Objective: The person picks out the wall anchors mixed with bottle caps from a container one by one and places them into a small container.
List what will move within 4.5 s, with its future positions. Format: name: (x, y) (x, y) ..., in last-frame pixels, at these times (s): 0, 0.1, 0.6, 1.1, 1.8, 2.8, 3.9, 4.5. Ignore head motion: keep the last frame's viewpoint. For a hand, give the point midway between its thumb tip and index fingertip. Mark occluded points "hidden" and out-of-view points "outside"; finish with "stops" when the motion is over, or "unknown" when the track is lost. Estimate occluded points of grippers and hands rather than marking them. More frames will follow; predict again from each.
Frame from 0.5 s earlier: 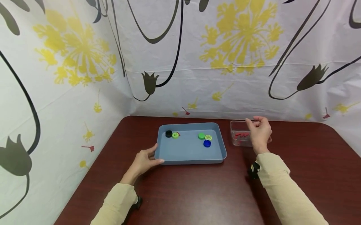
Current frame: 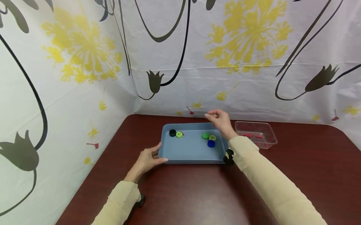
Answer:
small red wall anchor: (183, 134) (183, 134) (183, 134) hidden hidden hidden (200, 120) (215, 117)
right hand: (210, 115) (203, 116) (190, 128) (186, 132) (185, 134) (188, 136) (201, 122) (216, 118)

